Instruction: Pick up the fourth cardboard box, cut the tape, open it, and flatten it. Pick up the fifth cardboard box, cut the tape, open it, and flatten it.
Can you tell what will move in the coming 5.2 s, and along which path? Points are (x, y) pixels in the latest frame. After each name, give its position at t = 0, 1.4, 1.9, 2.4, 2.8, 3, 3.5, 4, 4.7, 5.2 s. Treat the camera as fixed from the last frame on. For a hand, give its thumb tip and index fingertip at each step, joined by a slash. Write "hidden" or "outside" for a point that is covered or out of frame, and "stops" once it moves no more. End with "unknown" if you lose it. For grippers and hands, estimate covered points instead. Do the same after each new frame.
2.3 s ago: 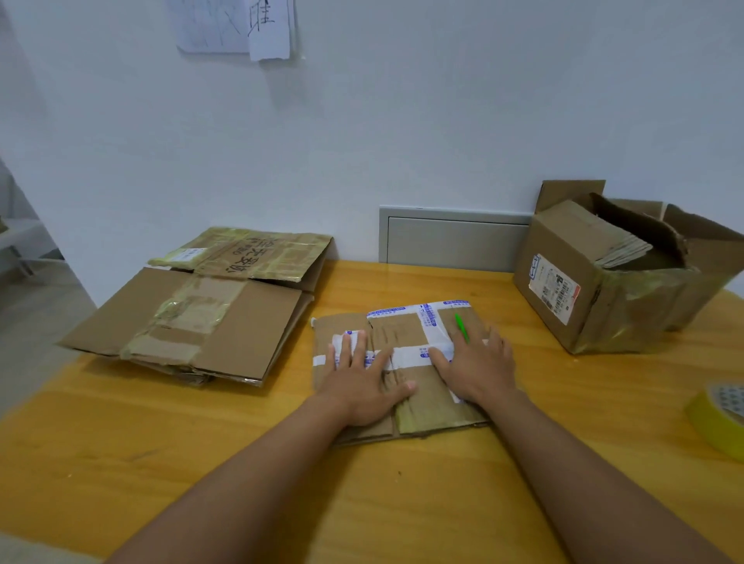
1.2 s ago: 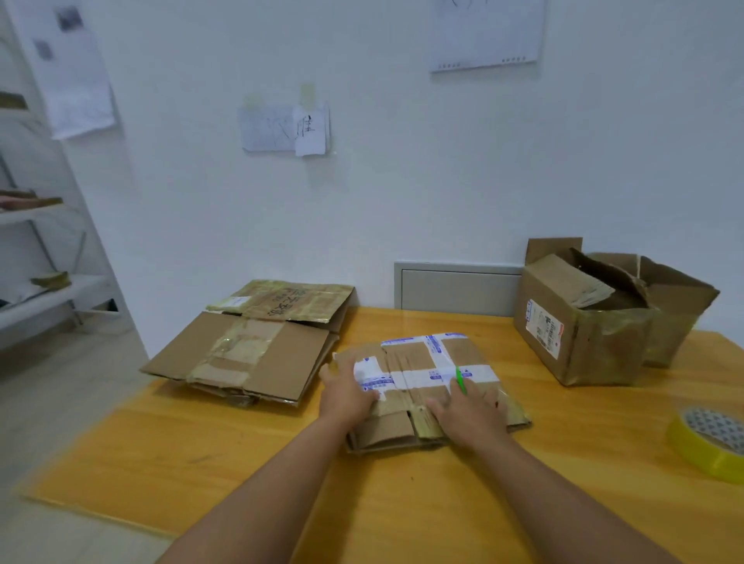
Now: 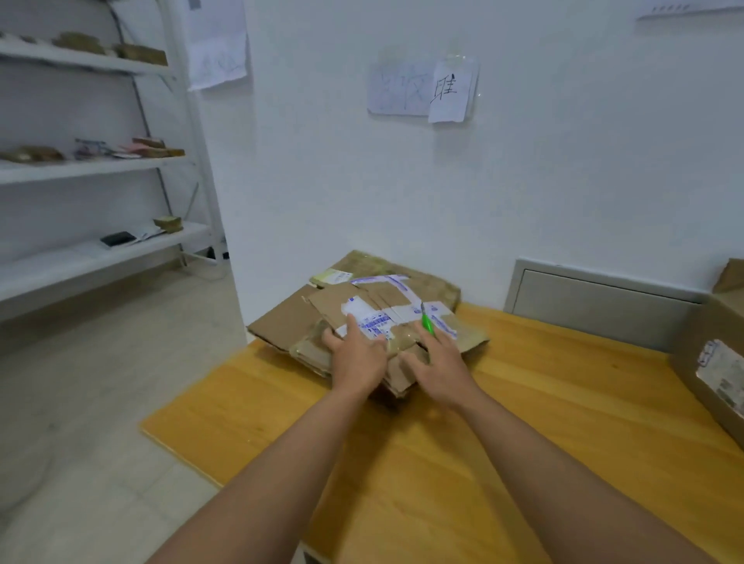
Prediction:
flattened cardboard box with white and blue tape: (389, 323) (365, 315) (365, 326) (369, 316) (358, 291) stops
green utility knife: (428, 324) (413, 283) (410, 303) (422, 287) (507, 284) (594, 304) outside outside outside outside
cardboard box with shipping label: (716, 355) (716, 355) (716, 355) (716, 355) (716, 355) (716, 355) (716, 355) outside (597, 353) (596, 365)
left hand: (378, 336)/(349, 314) (388, 309)/(379, 293) (387, 317)/(381, 300) (394, 316)/(388, 296) (452, 304)/(446, 285) (537, 332)/(524, 305) outside outside (627, 368)/(628, 333) (608, 377)/(618, 347)
right hand: (403, 352)/(415, 318) (394, 300)/(405, 282) (391, 310)/(403, 298) (400, 301)/(413, 284) (480, 306)/(496, 277) (562, 329)/(581, 293) outside outside outside outside/(739, 358)

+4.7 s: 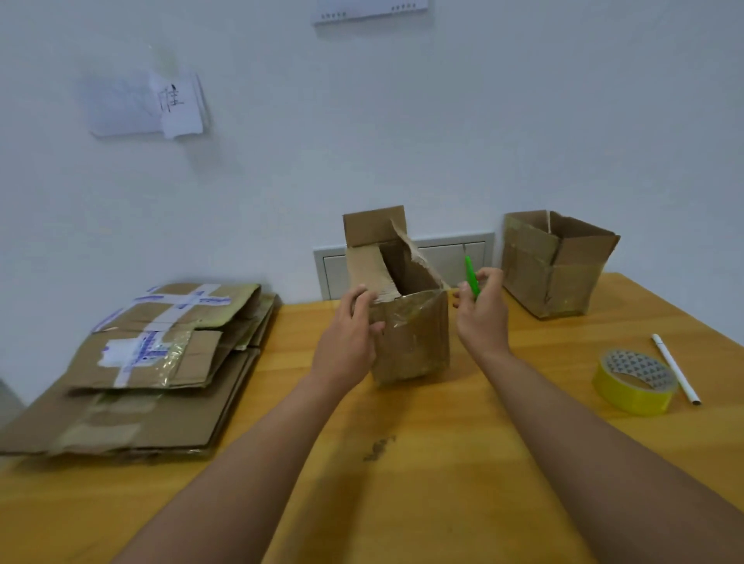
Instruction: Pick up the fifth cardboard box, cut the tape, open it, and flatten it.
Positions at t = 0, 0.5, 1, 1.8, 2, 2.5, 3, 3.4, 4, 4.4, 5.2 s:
green utility knife: (471, 276) (451, 274) (458, 273) (456, 280) (477, 282) (489, 287) (465, 290) (446, 308) (439, 285) (467, 295) (480, 304)
cardboard box with shipping label: (399, 308) (400, 319) (407, 324) (403, 329) (408, 329) (406, 332) (391, 335) (387, 338) (384, 336) (380, 328) (355, 336)
left hand: (380, 321)/(375, 293) (371, 334)/(372, 306) (407, 319)/(391, 288) (372, 310)/(366, 264) (367, 311)/(349, 284) (361, 313)/(343, 286) (369, 305)/(350, 277) (378, 326)/(366, 296) (341, 307)/(336, 279) (352, 315)/(321, 289) (375, 340)/(352, 301)
right hand: (465, 281)/(471, 276) (445, 274)/(442, 285) (448, 275)/(452, 278) (414, 300)/(443, 283) (450, 286)/(463, 287) (460, 287)/(470, 283) (435, 298)/(447, 292) (413, 324)/(427, 300) (402, 295)/(426, 292) (437, 293)/(441, 296) (448, 301)/(462, 310)

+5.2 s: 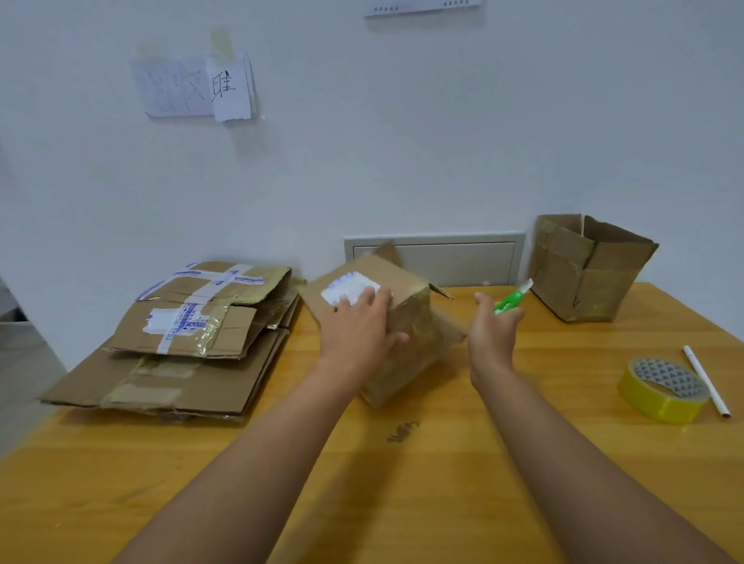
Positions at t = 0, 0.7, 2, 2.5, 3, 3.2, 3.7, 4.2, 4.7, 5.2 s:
green utility knife: (511, 300) (483, 335) (477, 316) (465, 309) (459, 308) (445, 307) (440, 314) (443, 327) (436, 344) (440, 359)
cardboard box with shipping label: (384, 323) (400, 327) (432, 318) (440, 315) (434, 314) (430, 314) (428, 315) (429, 316) (428, 316) (436, 312)
left hand: (406, 327)/(386, 288) (413, 357)/(402, 309) (406, 318)/(378, 275) (425, 292)/(412, 267) (419, 295)/(416, 265) (416, 296)/(414, 266) (413, 296)/(411, 266) (415, 297)/(413, 268) (415, 297)/(411, 268) (431, 324)/(374, 268)
right hand: (481, 294)/(493, 305) (471, 331)/(466, 332) (467, 309)/(466, 292) (453, 309)/(457, 292) (449, 315)/(456, 286) (440, 313)/(444, 286) (437, 317)/(441, 292) (440, 326)/(444, 303) (434, 347)/(438, 326) (437, 364)/(442, 342)

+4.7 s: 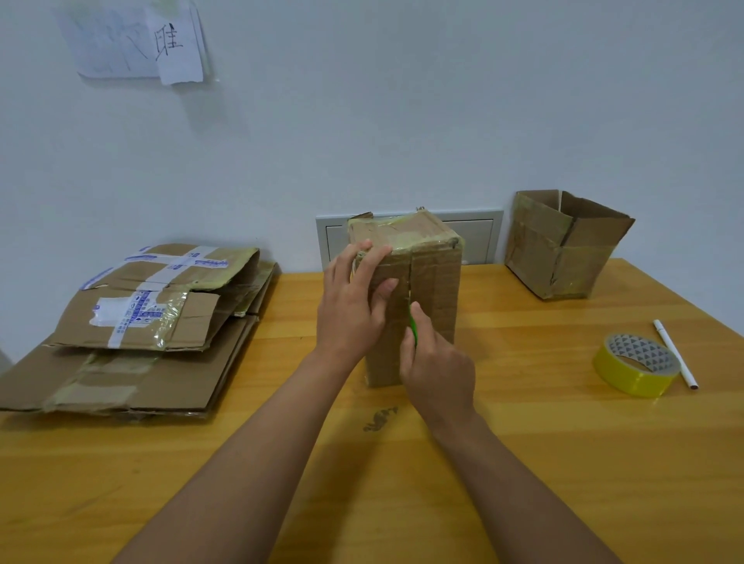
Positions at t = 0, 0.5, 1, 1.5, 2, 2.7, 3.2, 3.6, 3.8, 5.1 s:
green utility knife: (413, 328) (417, 344) (410, 342) (414, 352) (427, 331) (432, 339) (430, 332) (430, 325) (428, 331) (419, 347)
cardboard box with shipping label: (405, 299) (412, 294) (396, 278) (379, 254) (412, 270) (420, 267) (418, 266) (419, 267) (423, 267) (410, 264)
left hand: (390, 278)/(386, 247) (408, 307)/(346, 248) (382, 287)/(351, 270) (359, 268)/(336, 257) (398, 301)/(372, 280) (413, 309)/(372, 283) (408, 307)/(373, 282) (407, 308)/(375, 284) (406, 307)/(374, 283) (386, 303)/(364, 284)
right hand: (411, 331)/(415, 308) (415, 349)/(419, 325) (406, 349)/(410, 328) (407, 357)/(409, 336) (419, 334)/(426, 313) (424, 338)/(429, 314) (423, 331)/(429, 308) (425, 328)/(430, 306) (423, 332)/(428, 311) (418, 349)/(419, 329)

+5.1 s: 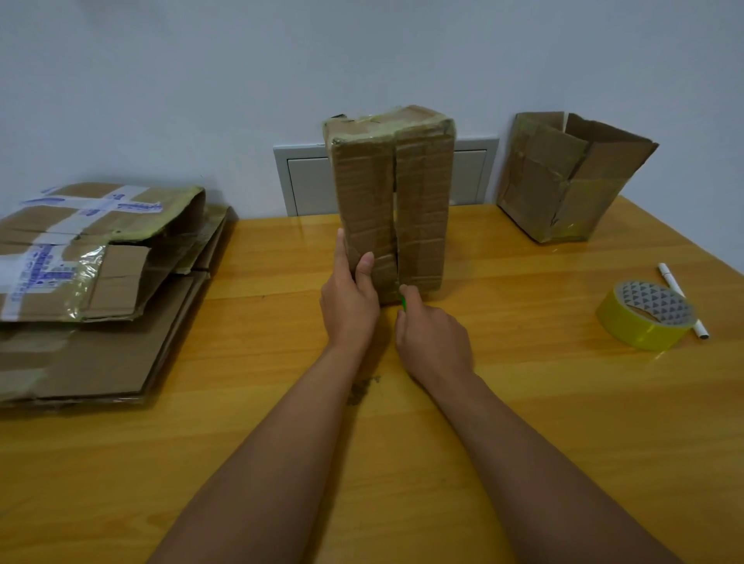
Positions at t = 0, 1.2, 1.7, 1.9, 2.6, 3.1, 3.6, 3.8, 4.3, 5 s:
green utility knife: (403, 303) (474, 232) (442, 233) (438, 245) (410, 265) (407, 289) (397, 296) (393, 296) stops
cardboard box with shipping label: (392, 202) (411, 154) (353, 219) (351, 226) (343, 234) (346, 234) (341, 233) (341, 232) (339, 231) (334, 229)
left hand: (363, 252)/(335, 229) (366, 204)/(330, 165) (379, 198)/(335, 141) (406, 264)/(345, 163) (339, 248)/(339, 244) (355, 253)/(359, 234) (349, 252)/(357, 233) (351, 253)/(357, 232) (353, 251)/(358, 230) (356, 248)/(359, 229)
right hand: (402, 306)/(403, 282) (463, 226)/(454, 229) (440, 238)/(423, 267) (435, 249)/(419, 276) (400, 264)/(397, 276) (411, 295)/(407, 281) (397, 306)/(395, 290) (392, 307)/(390, 291) (390, 306)/(392, 293) (389, 316)/(391, 303)

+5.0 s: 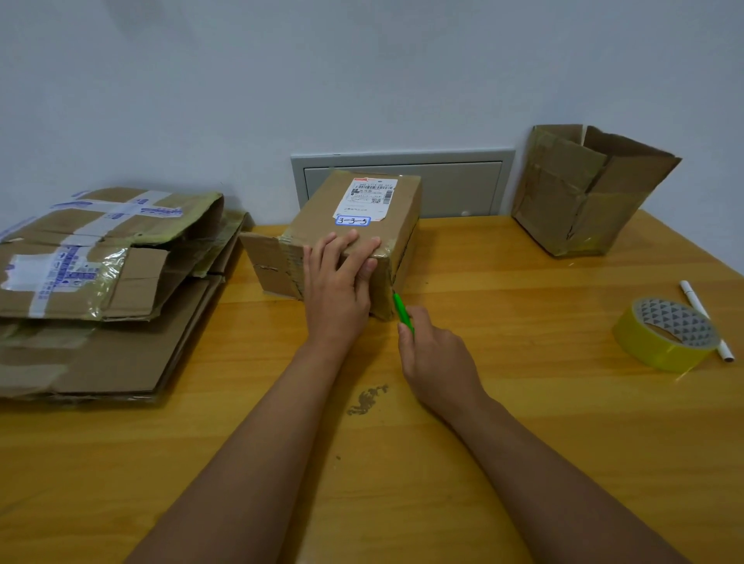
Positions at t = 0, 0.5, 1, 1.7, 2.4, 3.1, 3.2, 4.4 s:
green utility knife: (401, 309) (402, 315) (402, 330) (401, 316) (400, 319) (417, 326) (432, 302) (439, 282)
left hand: (368, 257)/(372, 238) (368, 252)/(373, 237) (368, 253)/(373, 237) (367, 253)/(372, 236) (368, 253)/(372, 237) (375, 251)/(368, 237) (391, 260)/(366, 238) (417, 266)/(395, 223)
right hand: (399, 326)/(401, 313) (398, 329)/(403, 317) (403, 335)/(409, 331) (397, 331)/(407, 328) (396, 333)/(405, 328) (412, 329)/(421, 330) (429, 312)/(435, 315) (434, 296)/(436, 290)

